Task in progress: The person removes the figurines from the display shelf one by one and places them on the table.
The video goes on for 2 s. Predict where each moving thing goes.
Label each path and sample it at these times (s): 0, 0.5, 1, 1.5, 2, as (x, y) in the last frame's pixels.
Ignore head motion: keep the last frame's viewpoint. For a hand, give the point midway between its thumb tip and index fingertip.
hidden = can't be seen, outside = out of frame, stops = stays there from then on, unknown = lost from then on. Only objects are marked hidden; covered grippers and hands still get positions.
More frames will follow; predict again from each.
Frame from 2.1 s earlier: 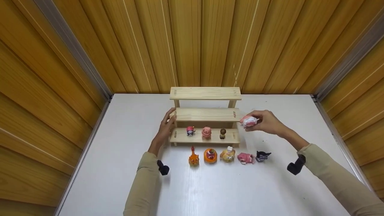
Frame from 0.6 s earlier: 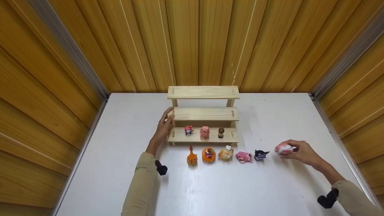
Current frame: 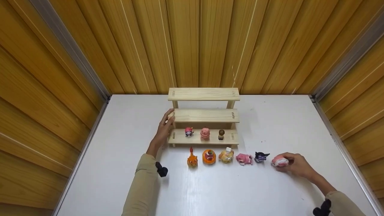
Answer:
right hand: (280, 165) (277, 163) (276, 163) (282, 162) (290, 151)

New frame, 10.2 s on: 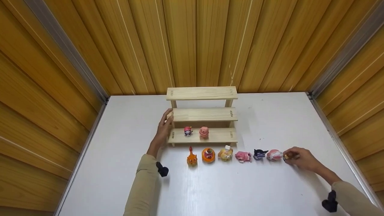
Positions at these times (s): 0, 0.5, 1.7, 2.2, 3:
right hand: (288, 161) (286, 160) (294, 153) (287, 137) (246, 129)

